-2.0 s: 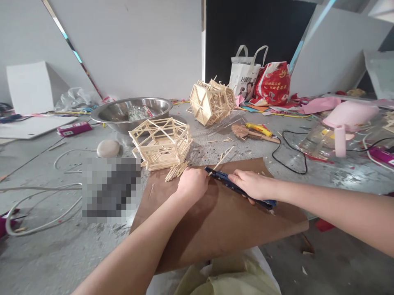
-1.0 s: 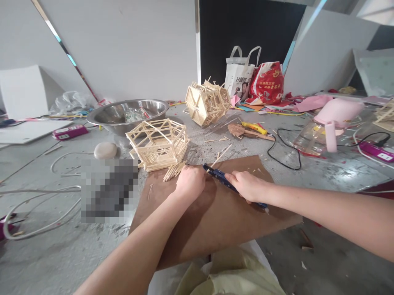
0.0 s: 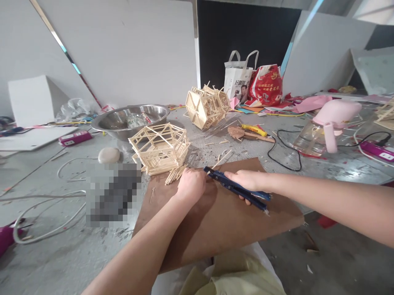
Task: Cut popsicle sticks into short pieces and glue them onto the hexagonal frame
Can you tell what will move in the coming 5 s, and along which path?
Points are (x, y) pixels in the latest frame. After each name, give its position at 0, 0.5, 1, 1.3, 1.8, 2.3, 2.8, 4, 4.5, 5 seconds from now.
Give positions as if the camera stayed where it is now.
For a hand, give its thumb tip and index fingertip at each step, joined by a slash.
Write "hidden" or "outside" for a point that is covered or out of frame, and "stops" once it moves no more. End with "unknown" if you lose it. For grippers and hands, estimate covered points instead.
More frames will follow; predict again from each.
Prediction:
blue-handled cutters: (235, 188) (234, 187) (234, 187) (232, 182) (215, 158) (226, 149) (227, 148) (218, 161) (217, 161) (221, 154)
long wooden stick: (220, 162) (221, 160) (220, 162) (216, 156) (208, 136) (205, 137) (209, 140) (222, 137) (225, 137) (213, 137)
left hand: (204, 178)/(204, 180) (205, 178)/(204, 181) (204, 178)/(204, 181) (203, 173)/(202, 179) (196, 161)/(198, 167) (193, 161)/(196, 165) (196, 162)/(198, 168) (201, 163)/(200, 173) (201, 163)/(199, 173) (197, 161)/(199, 167)
right hand: (224, 171)/(235, 193) (226, 175)/(238, 199) (226, 173)/(237, 195) (224, 172)/(235, 190) (217, 168)/(218, 154) (235, 138)/(217, 130) (232, 146)/(218, 134) (225, 170)/(213, 153) (224, 170)/(214, 157) (228, 163)/(220, 144)

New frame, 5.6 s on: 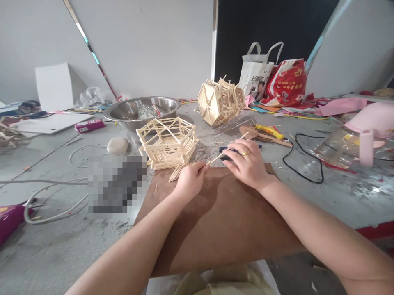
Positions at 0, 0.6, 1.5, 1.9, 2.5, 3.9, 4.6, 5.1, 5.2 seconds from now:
long wooden stick: (220, 156) (224, 175) (226, 174) (239, 161) (226, 155) (227, 161) stops
left hand: (209, 167)/(207, 176) (218, 178)/(217, 186) (217, 174)/(215, 180) (220, 183)/(219, 185) (224, 181)/(222, 182) (225, 183)/(226, 183) (224, 183)/(224, 183) (222, 180)/(220, 185) (221, 181)/(219, 186)
right hand: (228, 161)/(224, 155) (225, 177)/(227, 177) (226, 175)/(223, 177) (224, 176)/(222, 179) (227, 168)/(223, 164) (225, 172)/(225, 178) (223, 179)/(223, 180) stops

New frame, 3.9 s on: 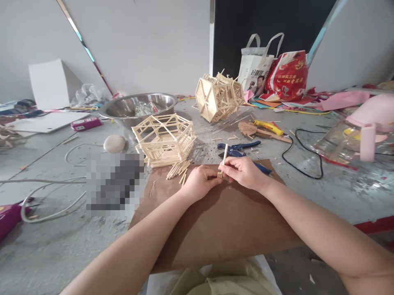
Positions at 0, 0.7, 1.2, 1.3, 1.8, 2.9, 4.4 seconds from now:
long wooden stick: (225, 158) (224, 158) (225, 156) (223, 157) (195, 153) (213, 163) (233, 161)
bunch of short stick pieces: (220, 175) (220, 176) (218, 177) (218, 178) (209, 174) hidden (222, 181)
left hand: (223, 180)/(224, 180) (221, 180)/(222, 180) (219, 177)/(217, 182) (219, 178)/(217, 183) (206, 178)/(202, 184) (199, 175)/(200, 181) (225, 184)/(226, 185)
right hand: (222, 169)/(222, 175) (220, 175)/(220, 177) (219, 174)/(220, 175) (219, 175)/(219, 176) (219, 169)/(215, 163) (217, 177)/(211, 176) (220, 171)/(222, 177)

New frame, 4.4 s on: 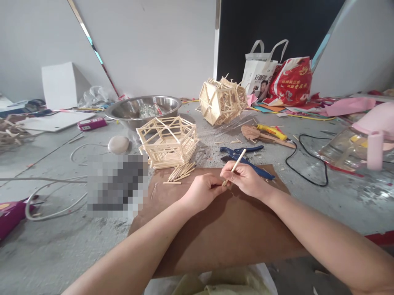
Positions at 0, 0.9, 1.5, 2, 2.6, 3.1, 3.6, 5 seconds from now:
blue-handled cutters: (249, 165) (249, 165) (249, 165) (249, 165) (249, 151) (255, 189) (246, 197) (246, 207)
long wooden stick: (236, 165) (233, 166) (226, 168) (223, 172) (213, 158) (220, 161) (223, 167) (223, 173)
bunch of short stick pieces: (225, 185) (223, 184) (221, 185) (220, 186) (213, 182) (215, 186) (214, 191) (212, 189)
left hand: (227, 188)/(228, 189) (224, 188)/(224, 192) (225, 188)/(222, 193) (225, 190)/(224, 193) (217, 177)/(214, 187) (220, 184)/(216, 192) (220, 188)/(218, 195) (216, 190)/(211, 196)
right hand: (223, 175)/(225, 181) (221, 176)/(222, 181) (219, 178)/(218, 184) (238, 163)/(237, 143) (258, 160)/(253, 153) (267, 197)/(258, 193) (255, 202)/(260, 206) (236, 184)/(254, 214)

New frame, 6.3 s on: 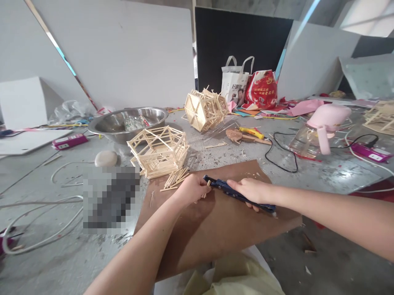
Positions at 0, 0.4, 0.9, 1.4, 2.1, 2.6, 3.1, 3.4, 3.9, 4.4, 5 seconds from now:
blue-handled cutters: (238, 194) (237, 162) (240, 158) (240, 158) (240, 158) (240, 158) (240, 158) (233, 156) (236, 156) (237, 152) (235, 177)
long wooden stick: (215, 146) (215, 146) (211, 147) (210, 154) (210, 169) (210, 170) (209, 170) (205, 168) stops
bunch of short stick pieces: (207, 185) (207, 177) (207, 177) (206, 178) (207, 177) (208, 179) (208, 178) (205, 177) (206, 180) (204, 177) (202, 175)
left hand: (211, 189)/(207, 195) (211, 179)/(206, 188) (210, 177)/(209, 182) (210, 179)/(209, 184) (211, 179)/(212, 181) (211, 182)/(211, 186) (211, 182)/(212, 185) (210, 179)/(210, 181) (211, 179)/(210, 181) (208, 179)/(208, 183) (204, 178)/(202, 187)
right hand: (229, 181)/(240, 202) (236, 165)/(243, 160) (216, 148)/(215, 148) unknown

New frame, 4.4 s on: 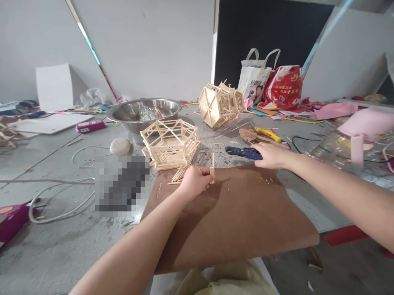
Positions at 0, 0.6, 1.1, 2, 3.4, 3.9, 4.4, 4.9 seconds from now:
blue-handled cutters: (249, 153) (245, 180) (239, 184) (239, 184) (246, 191) (245, 191) (246, 188) (239, 154)
long wooden stick: (213, 166) (215, 164) (220, 166) (222, 167) (222, 171) (221, 170) hidden hidden
left hand: (216, 177)/(215, 182) (212, 176)/(209, 185) (213, 178)/(214, 184) (214, 180)/(213, 186) (214, 181)/(213, 182) (213, 181)/(213, 181) (210, 178)/(210, 180) (201, 175)/(199, 181)
right hand: (256, 162)/(251, 151) (249, 189)/(242, 175) (243, 192)/(238, 179) (244, 192)/(243, 187) (232, 177)/(249, 201) (233, 178)/(247, 199) (236, 173)/(245, 195) (234, 158)/(243, 151)

